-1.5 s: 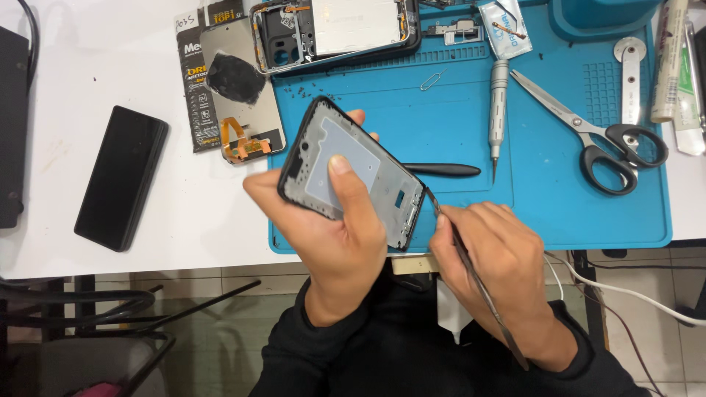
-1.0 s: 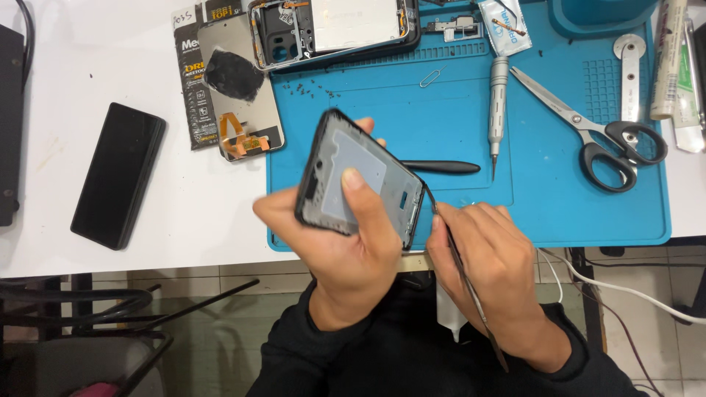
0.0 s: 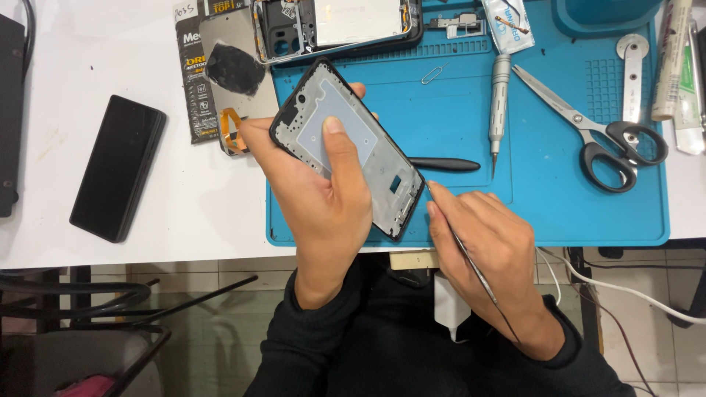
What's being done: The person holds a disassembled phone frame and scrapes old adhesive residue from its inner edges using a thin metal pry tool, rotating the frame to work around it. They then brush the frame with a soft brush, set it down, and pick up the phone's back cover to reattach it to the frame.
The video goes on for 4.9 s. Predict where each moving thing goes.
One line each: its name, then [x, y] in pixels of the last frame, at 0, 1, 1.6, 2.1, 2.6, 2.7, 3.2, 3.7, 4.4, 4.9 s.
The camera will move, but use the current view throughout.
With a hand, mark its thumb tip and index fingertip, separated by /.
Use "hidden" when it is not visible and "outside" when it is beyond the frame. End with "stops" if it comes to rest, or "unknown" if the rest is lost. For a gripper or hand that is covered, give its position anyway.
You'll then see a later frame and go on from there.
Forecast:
black and grey phone frame: [346, 150] [350, 150] [349, 148] [352, 171] [361, 203] [365, 206] [366, 207] [368, 203] stops
thin metal pry tool: [472, 262] [485, 253] [503, 236] [489, 265] [499, 288] [503, 293] [496, 302] [473, 283] [469, 283] [479, 314]
left hand: [340, 119]/[311, 124] [343, 119]/[316, 125] [342, 121]/[315, 121] [353, 157]/[319, 173] [358, 193]/[323, 213] [367, 195]/[327, 213] [371, 194]/[327, 212] [370, 191]/[328, 208] [370, 190]/[329, 207] [364, 190]/[323, 206]
right hand: [429, 206]/[428, 180] [436, 201]/[432, 174] [444, 193]/[435, 170] [445, 214]/[443, 201] [444, 229]/[450, 234] [448, 232]/[452, 235] [443, 242]/[449, 240] [432, 230]/[438, 220] [429, 230]/[436, 228] [434, 264]/[435, 251]

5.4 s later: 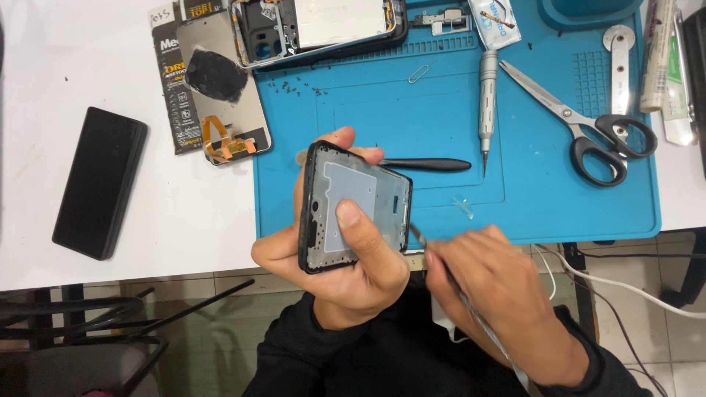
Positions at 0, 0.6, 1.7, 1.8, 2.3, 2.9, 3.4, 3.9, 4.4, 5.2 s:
thin metal pry tool: [474, 313] [480, 317] [446, 318] [446, 321] [456, 319] [454, 313] [448, 308] [445, 305] [447, 296] [453, 278]
right hand: [427, 264]/[428, 251] [425, 270]/[426, 255] [414, 270]/[415, 248] [415, 270]/[415, 245] [419, 267]/[423, 250] [422, 265]/[426, 247] [417, 256]/[421, 243] [416, 246]/[421, 234] [416, 238]/[422, 231] [420, 223]/[426, 216]

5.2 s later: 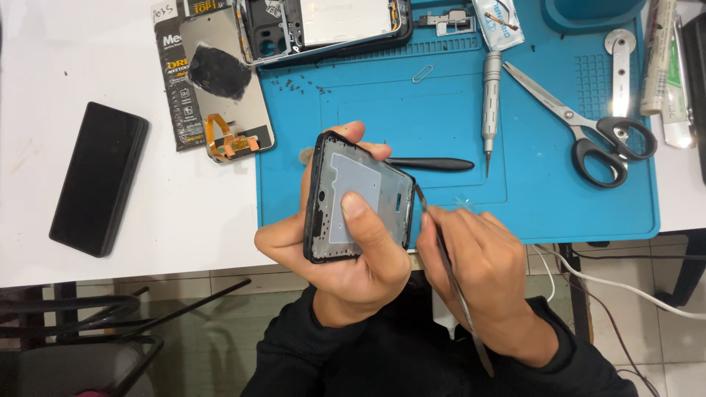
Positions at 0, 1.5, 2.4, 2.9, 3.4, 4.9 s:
black and grey phone frame: [359, 200] [356, 208] [348, 275] [349, 276] [349, 277] [340, 264]
thin metal pry tool: [453, 278] [473, 319] [522, 301] [521, 302] [520, 301] [516, 289]
left hand: [362, 186]/[321, 209] [359, 192]/[311, 210] [320, 315]/[244, 322] [320, 316]/[242, 325] [322, 318]/[241, 328] [318, 287]/[226, 311]
right hand: [421, 223]/[427, 216] [425, 273]/[429, 261] [442, 284]/[425, 251] [445, 284]/[425, 252] [443, 286]/[425, 255] [435, 277]/[423, 257]

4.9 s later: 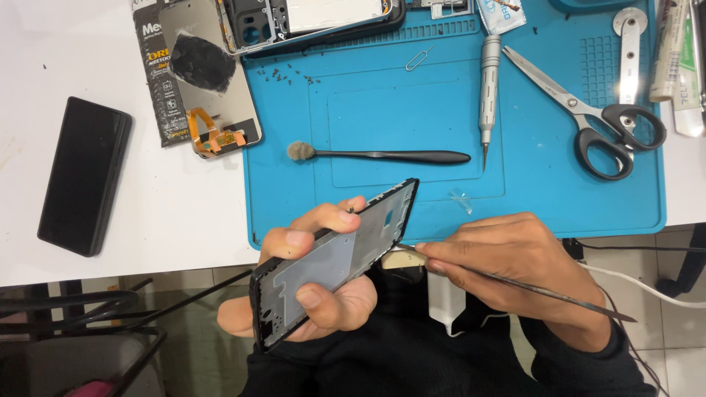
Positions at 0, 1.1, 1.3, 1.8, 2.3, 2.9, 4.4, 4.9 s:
black and grey phone frame: [334, 260] [293, 251] [291, 247] [293, 241] [296, 238] [296, 232] [308, 208] [310, 201]
thin metal pry tool: [515, 283] [551, 251] [550, 251] [549, 250] [547, 250] [532, 245] stops
left hand: [312, 284]/[218, 310] [228, 275]/[188, 244] [223, 272]/[182, 232] [223, 260]/[172, 218] [221, 249]/[163, 205] [218, 241]/[185, 188] [240, 206]/[209, 148] [251, 200]/[220, 141]
right hand: [432, 271]/[420, 251] [467, 243]/[452, 241] [465, 245]/[450, 243] [465, 244]/[452, 242] [461, 246]/[448, 244] [453, 248]/[442, 242] [454, 259]/[444, 248] [452, 259]/[438, 247]

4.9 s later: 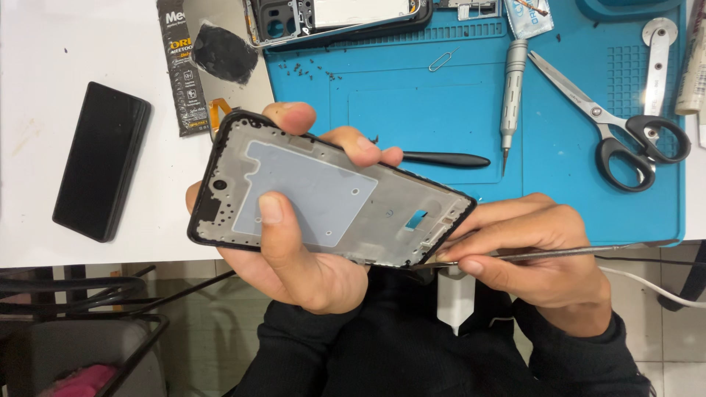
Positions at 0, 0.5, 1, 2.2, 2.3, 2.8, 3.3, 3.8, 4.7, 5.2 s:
black and grey phone frame: [329, 198] [329, 207] [327, 218] [297, 219] [296, 217] [297, 187] [292, 198] [297, 194] [244, 197] [302, 182]
thin metal pry tool: [546, 254] [544, 252] [540, 252] [462, 320] [473, 314] [500, 149] [579, 72] [582, 94] stops
black-handled soft brush: [410, 157] [410, 157] [410, 157] [410, 157] [410, 157] [410, 157] [410, 157] [410, 157] [399, 147] [377, 180]
left hand: [272, 195]/[241, 134] [262, 205]/[245, 141] [253, 222]/[253, 168] [226, 253]/[185, 201] [222, 239]/[194, 180] [221, 203]/[220, 133] [210, 221]/[235, 139] [201, 237]/[230, 146] [139, 233]/[160, 149] [189, 196]/[225, 138]
right hand: [463, 263]/[449, 250] [465, 260]/[452, 250] [468, 260]/[453, 249] [404, 228]/[416, 217] [409, 230]/[422, 223] [485, 151]/[512, 95] [596, 93]/[581, 52] [603, 89]/[603, 60] [431, 153]/[438, 136] [415, 179]/[417, 165]

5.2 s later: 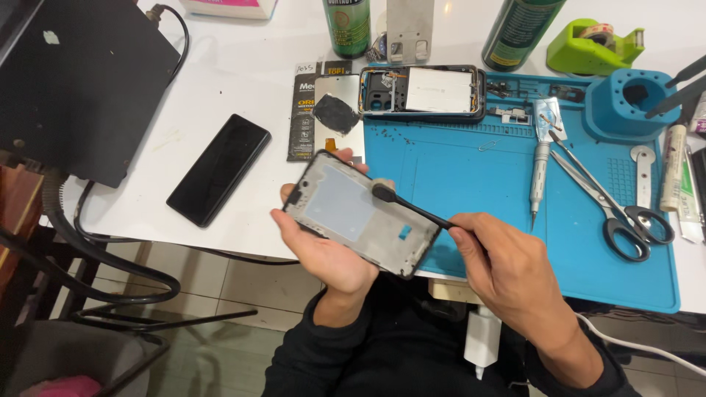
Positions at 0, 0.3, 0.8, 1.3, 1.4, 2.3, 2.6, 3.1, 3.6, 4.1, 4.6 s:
black and grey phone frame: [362, 214] [387, 223] [391, 228] [390, 229] [390, 228] [405, 251] [402, 247] [396, 238] [387, 228] [367, 218] [343, 213]
black-handled soft brush: [430, 217] [432, 201] [447, 200] [413, 215] [432, 191] [453, 213] [424, 236] [473, 191] [463, 199] [435, 212] [430, 216]
left hand: [271, 206]/[316, 167] [312, 200]/[354, 195] [310, 195]/[370, 165] [316, 199]/[381, 169] [316, 196]/[368, 182] [325, 228]/[381, 221] [324, 219]/[380, 219] [319, 209]/[368, 209] [307, 206]/[357, 198] [278, 206]/[325, 192] [246, 222]/[286, 179]
right hand: [451, 232]/[455, 222] [443, 217]/[453, 217] [463, 217]/[476, 220] [438, 217]/[452, 221] [441, 208]/[460, 213] [467, 228]/[485, 229] [440, 253]/[457, 247] [484, 214]/[500, 218] [473, 217]/[490, 222] [451, 232]/[465, 234] [445, 237]/[458, 240]

